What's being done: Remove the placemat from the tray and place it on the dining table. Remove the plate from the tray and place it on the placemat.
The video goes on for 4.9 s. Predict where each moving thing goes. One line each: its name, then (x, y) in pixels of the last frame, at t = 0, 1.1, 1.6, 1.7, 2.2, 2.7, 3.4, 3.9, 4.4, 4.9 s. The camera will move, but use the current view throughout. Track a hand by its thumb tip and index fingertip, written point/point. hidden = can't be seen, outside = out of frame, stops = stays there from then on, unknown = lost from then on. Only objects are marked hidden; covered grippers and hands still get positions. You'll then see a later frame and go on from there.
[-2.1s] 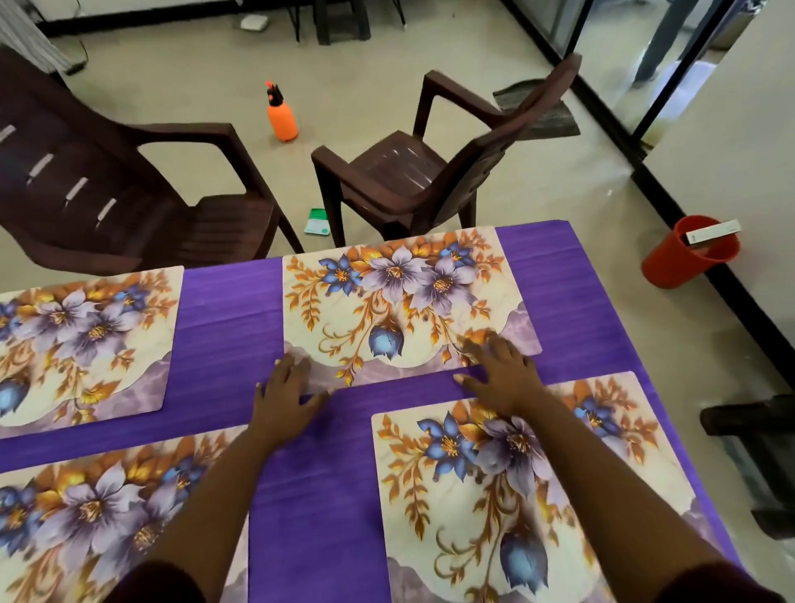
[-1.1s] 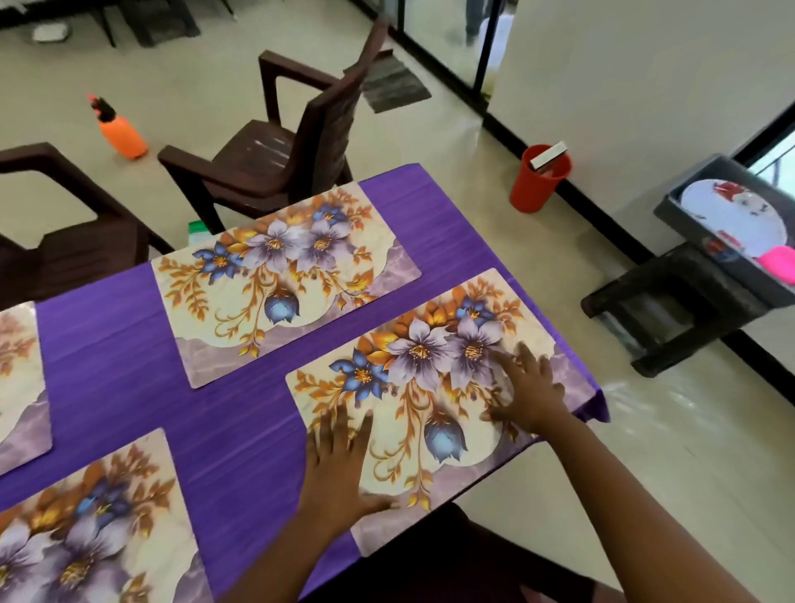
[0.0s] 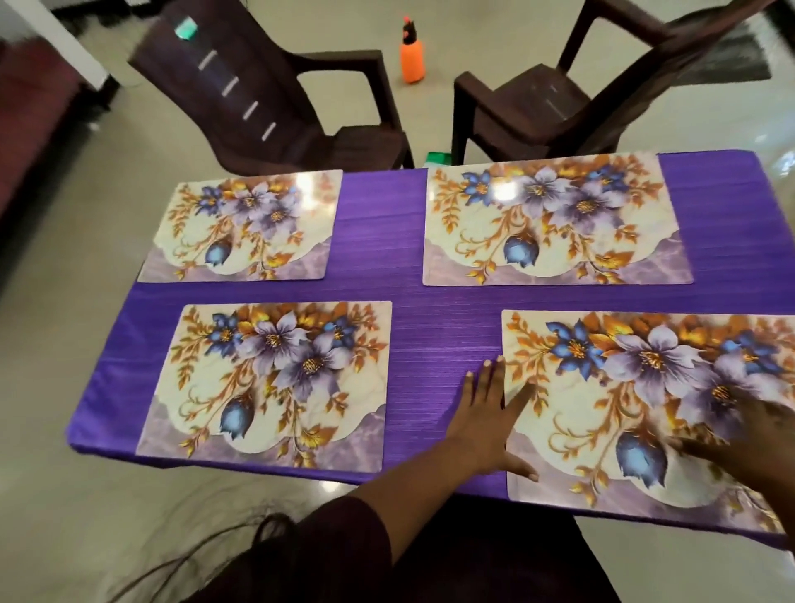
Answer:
left hand: (529, 470)/(525, 378) (559, 452)/(530, 386) (706, 394)/(679, 361) outside/(775, 376) outside outside outside outside outside outside
right hand: (670, 446)/(723, 396) (680, 427)/(743, 391) outside outside outside outside outside outside outside outside

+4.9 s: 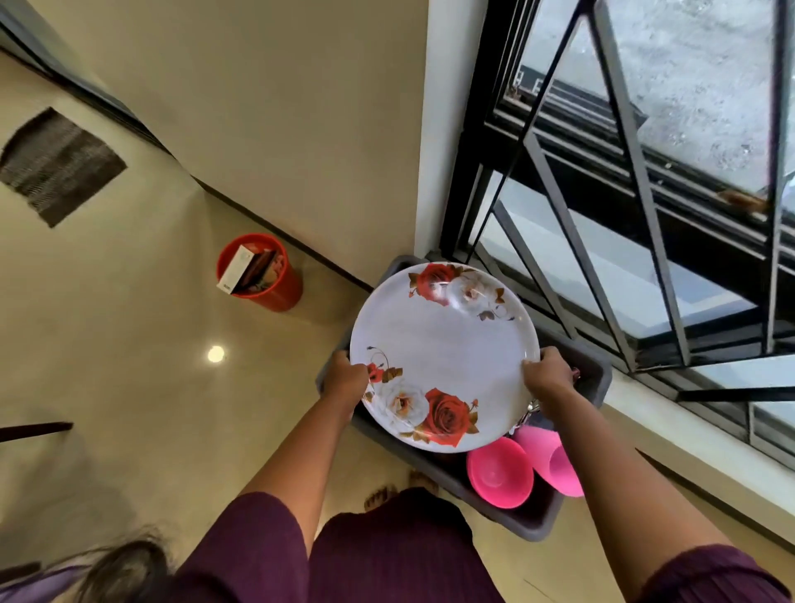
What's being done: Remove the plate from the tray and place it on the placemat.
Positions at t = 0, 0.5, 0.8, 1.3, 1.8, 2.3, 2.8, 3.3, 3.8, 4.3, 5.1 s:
white plate with rose print: (443, 356) (410, 397) (346, 422) (190, 553) outside outside outside outside outside outside outside
left hand: (361, 368)/(358, 354) (317, 386)/(303, 411) (240, 437)/(240, 469) outside outside outside outside outside outside outside unknown
right hand: (533, 365)/(534, 359) (510, 380)/(510, 370) (441, 375)/(446, 360) (256, 434)/(273, 415) outside outside outside outside outside outside outside

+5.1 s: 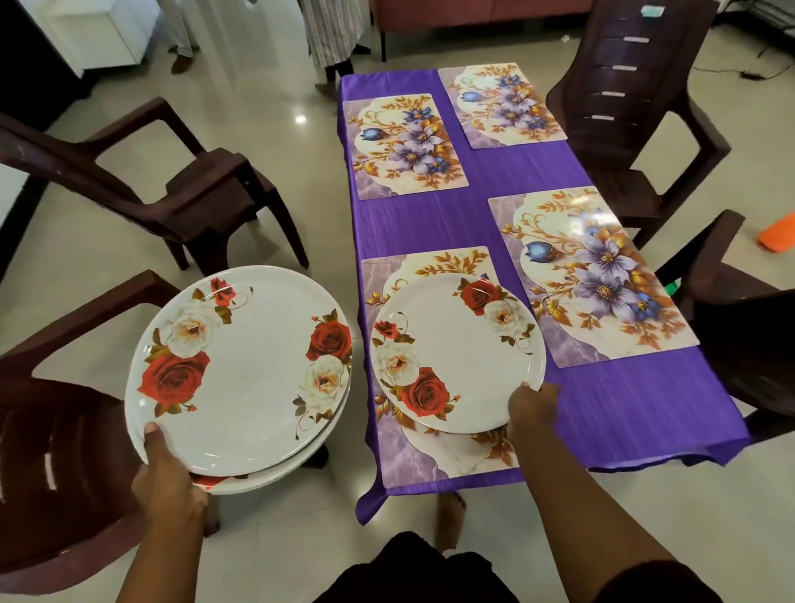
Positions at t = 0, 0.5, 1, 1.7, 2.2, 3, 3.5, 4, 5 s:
white plate with rose print: (457, 353) (445, 353) (443, 355) (458, 381) stops
white plate with rose print: (238, 370) (252, 358) (257, 356) (333, 344) (444, 317) (591, 268) (579, 282) (577, 280) (587, 270)
white plate with rose print: hidden hidden hidden hidden hidden (463, 292) (438, 291) (448, 293) (442, 314)
left hand: (160, 419)/(171, 428) (176, 404)/(183, 415) (182, 400)/(190, 409) (256, 367)/(262, 377) (386, 303)/(388, 325) (405, 287)/(410, 312) (390, 300)/(390, 323) (397, 303)/(404, 324) (365, 322)/(382, 339)
right hand: (525, 390)/(533, 387) (510, 393)/(515, 387) (511, 397)/(513, 392) (472, 322)/(468, 330) (560, 321)/(567, 322) (673, 305)/(679, 304) (657, 311)/(669, 312) (652, 312)/(664, 309) (509, 284)/(509, 276)

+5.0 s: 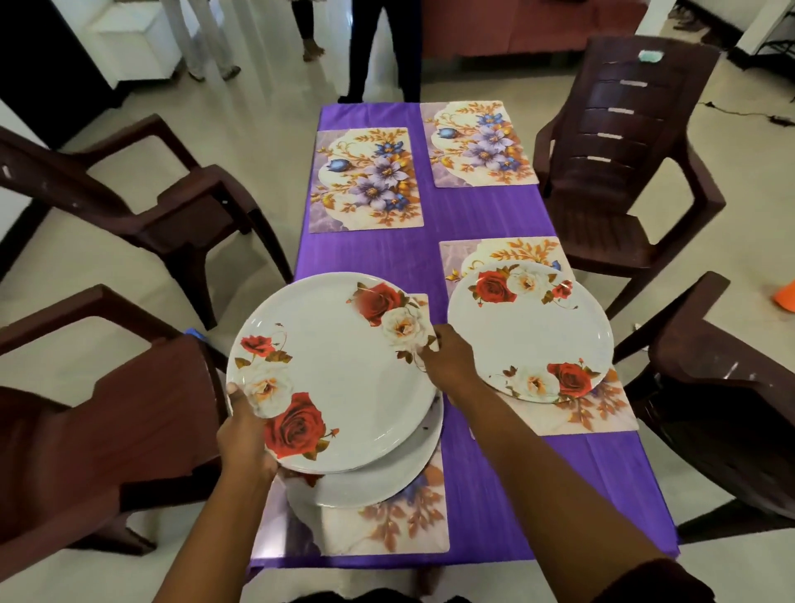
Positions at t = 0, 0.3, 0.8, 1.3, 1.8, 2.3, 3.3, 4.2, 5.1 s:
white plate with rose print: (333, 372) (289, 369) (259, 363) (287, 342) (315, 310) (349, 284) (364, 200) (387, 213) (381, 212)
white plate with rose print: hidden hidden hidden hidden hidden hidden (272, 103) (287, 60) (306, 77)
left hand: (234, 379)/(265, 393) (163, 382)/(194, 389) (81, 371)/(135, 368) (132, 315)/(181, 322) (183, 263)/(225, 273) (246, 221)/(270, 234) (250, 99)/(263, 120) (249, 55)/(261, 73) (271, 64)/(281, 84)
right hand: (415, 344)/(421, 334) (357, 358)/(366, 340) (289, 380)/(313, 365) (305, 354)/(331, 341) (335, 314)/(355, 312) (371, 285)/(383, 287) (367, 187)/(371, 181) (360, 205)/(376, 212) (350, 202)/(379, 214)

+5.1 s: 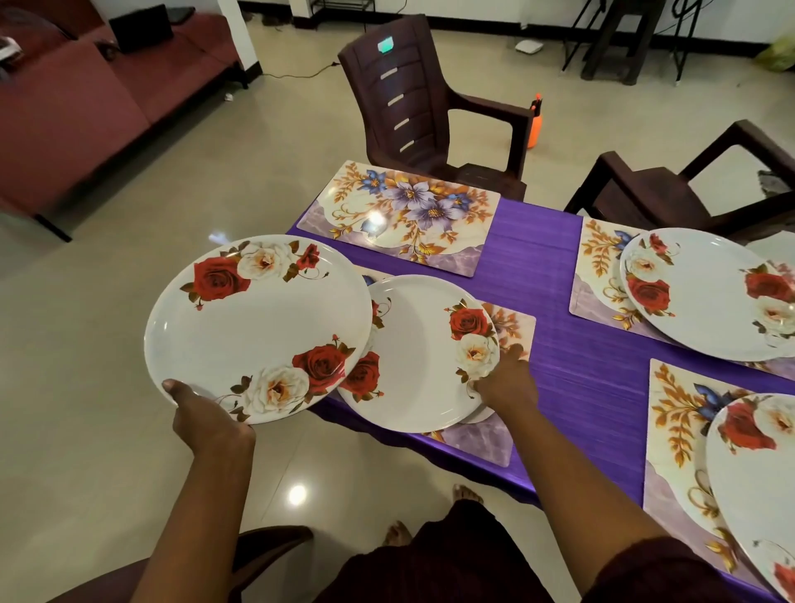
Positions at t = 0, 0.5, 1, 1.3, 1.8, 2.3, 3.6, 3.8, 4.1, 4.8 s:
white plate with rose print: (414, 353) (414, 376) (414, 376) (414, 376) (414, 376) (414, 376) (414, 370) (414, 366) stops
white plate with rose print: (258, 329) (322, 306) (376, 256) (401, 244) (402, 243) (398, 247) (402, 218) stops
left hand: (172, 376)/(193, 381) (233, 336)/(237, 339) (308, 245)/(298, 240) (346, 230)/(332, 221) (351, 226)/(340, 214) (349, 229)/(339, 221) (338, 317)/(332, 309) (338, 328)/(333, 315) (338, 337)/(333, 324) (339, 344)/(332, 323)
right hand: (471, 381)/(510, 353) (425, 287)/(426, 286) (444, 257)/(451, 252) (457, 237)/(467, 233) (451, 232)/(462, 230) (447, 231)/(457, 227) (496, 350)/(501, 345) (493, 370)/(502, 370) (485, 382)/(496, 374) (481, 378)/(496, 369)

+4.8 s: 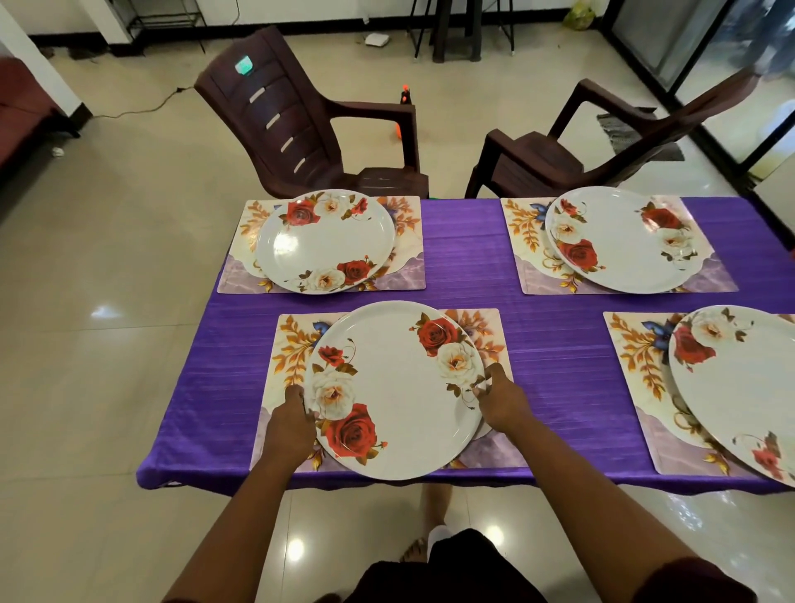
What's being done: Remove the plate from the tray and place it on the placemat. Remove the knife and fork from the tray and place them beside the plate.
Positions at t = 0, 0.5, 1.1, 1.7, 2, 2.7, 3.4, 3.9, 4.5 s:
white plate with rose print: (395, 389) (392, 387) (386, 356) (386, 356) hidden hidden hidden hidden hidden
left hand: (320, 408)/(304, 388) (321, 417)/(301, 389) (444, 359)/(428, 328) (752, 374)/(754, 343) outside outside outside outside outside
right hand: (475, 388)/(484, 373) (470, 389)/(480, 370) (555, 386)/(573, 358) outside outside outside outside outside outside

